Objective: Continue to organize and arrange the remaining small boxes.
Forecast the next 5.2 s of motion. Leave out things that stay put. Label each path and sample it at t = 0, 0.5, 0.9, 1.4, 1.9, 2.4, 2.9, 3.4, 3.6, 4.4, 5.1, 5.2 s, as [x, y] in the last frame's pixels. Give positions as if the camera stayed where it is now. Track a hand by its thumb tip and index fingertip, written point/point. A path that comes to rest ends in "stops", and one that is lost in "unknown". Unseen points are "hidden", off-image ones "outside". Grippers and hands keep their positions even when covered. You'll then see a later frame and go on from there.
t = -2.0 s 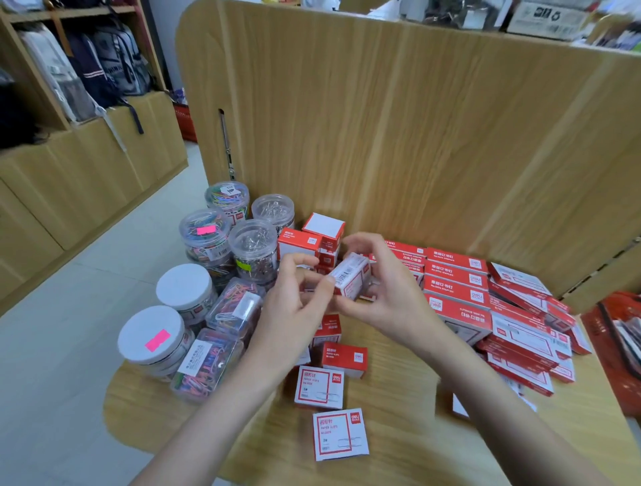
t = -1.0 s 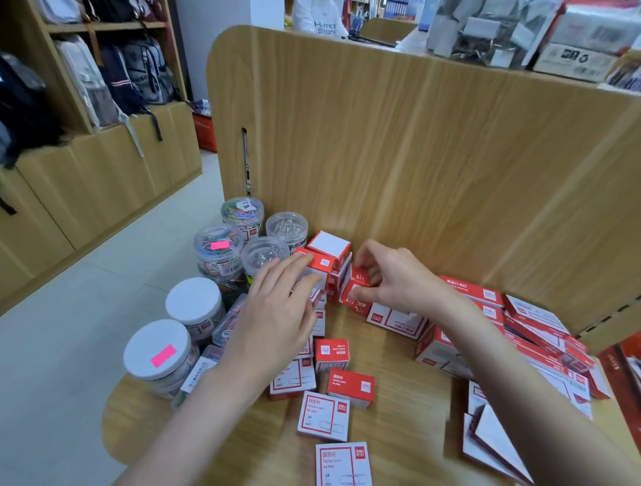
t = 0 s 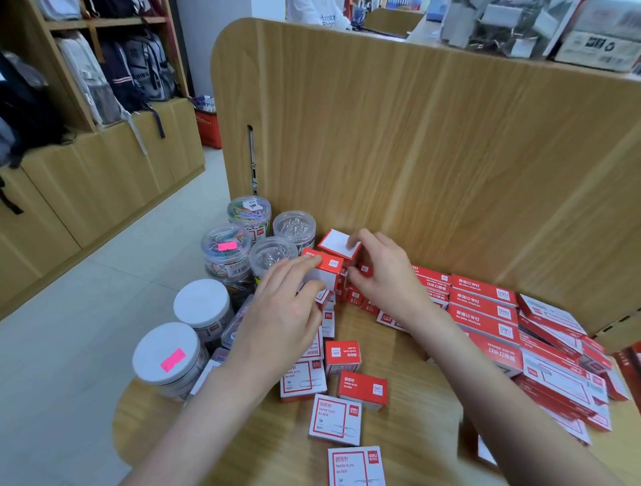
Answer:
small red and white paper clip box: [340, 246] [373, 266] [381, 271] [382, 272] [384, 268] [384, 268] [384, 268] hidden hidden hidden hidden hidden
small red and white paper clip box: [343, 356] [343, 356] [343, 356] [343, 356] [355, 332] [354, 286] [363, 265] stops
small red and white paper clip box: [345, 263] [345, 263] [345, 263] [345, 263] [345, 263] [345, 263] [345, 263] [335, 260] [336, 262] [346, 251] [345, 249] [343, 258]
small red and white paper clip box: [324, 266] [322, 266] [322, 266] [322, 267] [323, 267] [323, 267] [329, 268] [320, 284] stops
left hand: [310, 298]/[314, 291] [311, 300]/[314, 297] [311, 301]/[313, 299] [310, 301]/[312, 300] [314, 297]/[319, 288] [348, 311]/[335, 292] [307, 288]/[319, 259] [304, 291]/[312, 274] [307, 291]/[312, 275] stops
right hand: [349, 266]/[348, 248] [374, 249]/[372, 246] [374, 266]/[374, 261] [378, 297]/[382, 266] [365, 330]/[355, 314] [336, 316]/[348, 264] [358, 277]/[370, 257] [342, 294]/[343, 261] [341, 286]/[335, 257] [336, 269]/[347, 245] [335, 271]/[344, 243] [336, 280]/[343, 253]

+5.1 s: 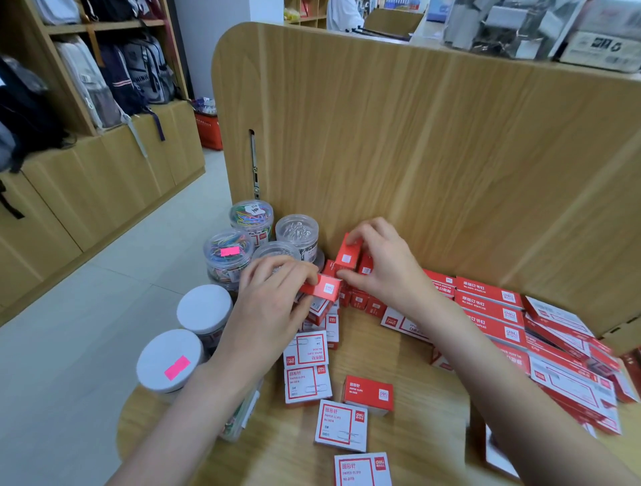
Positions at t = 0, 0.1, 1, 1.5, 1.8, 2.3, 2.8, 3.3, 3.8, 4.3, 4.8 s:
small red and white paper clip box: [322, 287] [322, 287] [329, 276] [329, 258] [328, 264] [328, 258] [330, 258] [330, 264] hidden hidden hidden
small red and white paper clip box: [317, 310] [317, 310] [317, 308] [318, 296] [319, 296] [318, 298] [319, 304] [318, 305] stops
left hand: [313, 295]/[314, 283] [311, 295]/[313, 283] [293, 311]/[307, 298] [293, 313]/[304, 306] [293, 318]/[307, 306] [288, 326]/[306, 310] [289, 330]/[304, 318] [290, 327]/[304, 316] [260, 309]/[277, 279] [244, 293]/[260, 261] [262, 267]/[253, 244]
right hand: [338, 275]/[348, 245] [340, 283]/[347, 256] [326, 285]/[319, 260] [353, 253]/[321, 251] [342, 256]/[316, 249] [322, 274]/[316, 239] [325, 266]/[325, 249] [325, 268]/[324, 255] [310, 251]/[289, 226] [312, 271]/[299, 226] [309, 277]/[298, 226]

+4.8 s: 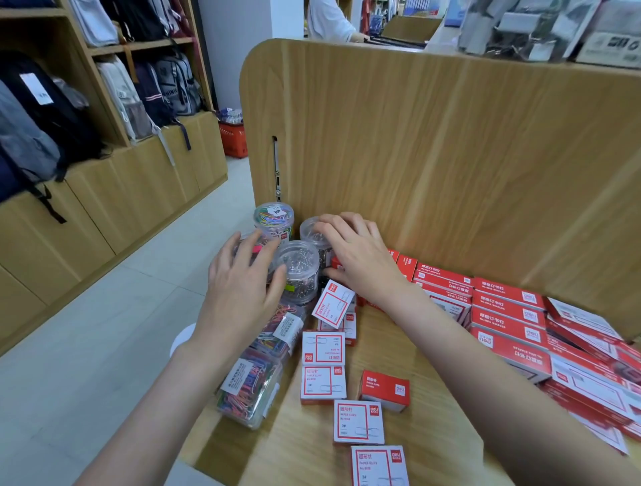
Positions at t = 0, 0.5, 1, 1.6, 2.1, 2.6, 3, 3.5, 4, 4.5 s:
small red and white paper clip box: [334, 304] [334, 304] [334, 304] [341, 307] [399, 253] [419, 254] [411, 255] stops
small red and white paper clip box: [385, 390] [385, 390] [385, 390] [385, 390] [385, 390] [385, 390] [385, 390] [388, 375] [394, 280] [387, 245]
left hand: [283, 264]/[274, 243] [285, 262]/[278, 240] [279, 244]/[285, 210] [285, 300]/[295, 276] [352, 319]/[350, 277] [364, 308]/[356, 266] [361, 311]/[359, 266] [331, 360]/[337, 335] [314, 361]/[332, 341] [307, 370]/[330, 340]
right hand: [327, 276]/[317, 227] [329, 269]/[315, 225] [347, 262]/[340, 215] [333, 314]/[334, 285] [383, 245]/[391, 235] [413, 268]/[414, 242] [403, 283]/[412, 245] [381, 384]/[363, 342] [386, 307]/[400, 259] [360, 297]/[358, 290]

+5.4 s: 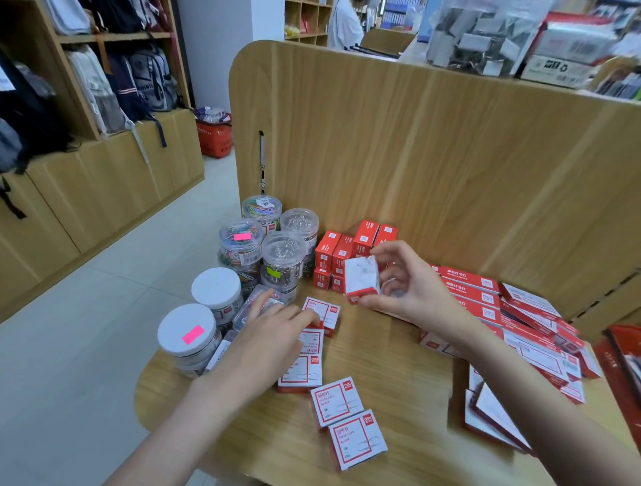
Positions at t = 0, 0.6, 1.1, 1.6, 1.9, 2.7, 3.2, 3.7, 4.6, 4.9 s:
small red and white paper clip box: [361, 278] [347, 210] [347, 231] stops
small red and white paper clip box: [322, 315] [322, 315] [322, 315] [341, 305] [335, 296] [329, 224] [329, 230] stops
small red and white paper clip box: [301, 371] [301, 371] [301, 371] [301, 371] [301, 371] [301, 371] [301, 371] [301, 371] [309, 373] [315, 357]
small red and white paper clip box: [337, 401] [337, 401] [337, 401] [337, 401] [337, 401] [337, 401] [337, 401] [337, 401] [337, 401] [344, 388]
small red and white paper clip box: [357, 439] [357, 439] [357, 439] [357, 439] [357, 439] [357, 439] [357, 439] [357, 439] [357, 439] [365, 417]
left hand: [288, 347]/[308, 325] [291, 350]/[309, 327] [291, 354]/[312, 323] [292, 351]/[306, 324] [338, 319]/[338, 279] [289, 280]/[288, 252] [272, 284]/[278, 249] [274, 289]/[278, 253] [306, 380]/[317, 359] [306, 403]/[322, 372]
right hand: [353, 304]/[367, 258] [336, 229]/[340, 181] [337, 240]/[350, 209] [338, 318]/[334, 299] [343, 291]/[347, 280] [324, 236]/[332, 214] [343, 256]/[342, 242] [338, 312]/[336, 284] [347, 396]/[336, 356] [371, 431]/[334, 368]

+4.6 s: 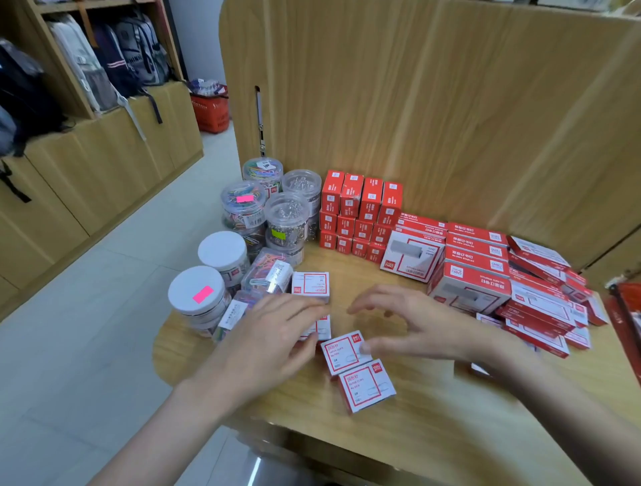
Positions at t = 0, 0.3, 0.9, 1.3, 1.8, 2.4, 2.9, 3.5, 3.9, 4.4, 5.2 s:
small red and white paper clip box: [311, 286] [311, 286] [311, 286] [311, 286] [311, 286] [311, 286] [311, 286] [316, 284] [367, 228] [438, 172] [399, 179]
small red and white paper clip box: [319, 329] [324, 314] [322, 317] [325, 317] [338, 317] [349, 223] [332, 168] [331, 163] [331, 163] [331, 163] [337, 161]
small red and white paper clip box: [346, 353] [353, 340] [357, 318] [355, 318] [365, 325] [376, 227] [354, 168] [352, 166] [352, 166] [352, 166] [356, 170]
small red and white paper clip box: [367, 385] [374, 366] [408, 321] [405, 320] [401, 319] [401, 231] [374, 173] [376, 164] stops
left hand: [315, 332]/[326, 314] [316, 354]/[330, 326] [330, 334]/[341, 287] [335, 331]/[336, 285] [356, 340]/[363, 276] [373, 257]/[374, 201] [344, 184]/[349, 147] [300, 234]/[309, 228] [357, 260]/[363, 221] [335, 204]/[338, 166] [339, 202]/[362, 145]
right hand: [356, 346]/[343, 311] [380, 379]/[342, 322] [394, 337]/[389, 302] [354, 343]/[367, 298] [373, 345]/[379, 275] [376, 258]/[380, 205] [361, 190]/[369, 156] [313, 300]/[315, 284] [372, 232]/[374, 220] [422, 163]/[424, 157] [383, 218]/[396, 162]

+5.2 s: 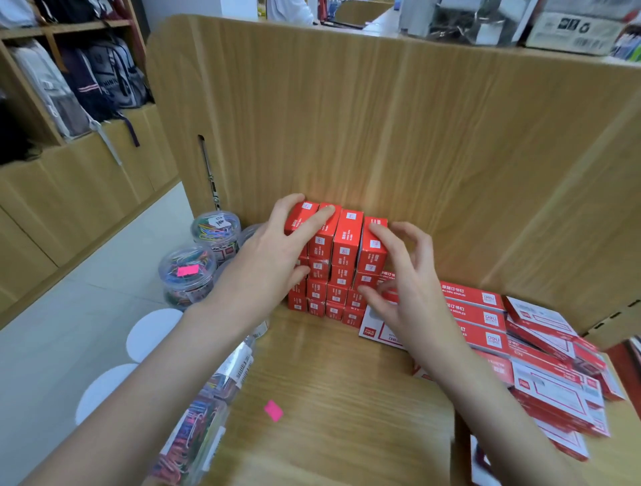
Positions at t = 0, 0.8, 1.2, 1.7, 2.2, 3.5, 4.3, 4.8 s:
left hand: [306, 266]/[329, 201] [309, 285]/[327, 206] [310, 291]/[307, 215] [315, 372]/[312, 328] [311, 339]/[302, 290] [362, 375]/[371, 329] [435, 383]/[422, 323] [439, 368]/[433, 328]
right hand: [358, 284]/[369, 223] [345, 292]/[365, 218] [372, 289]/[405, 217] [355, 378]/[337, 318] [386, 334]/[367, 291] [401, 315]/[411, 267] [476, 378]/[482, 302] [482, 363]/[485, 300]

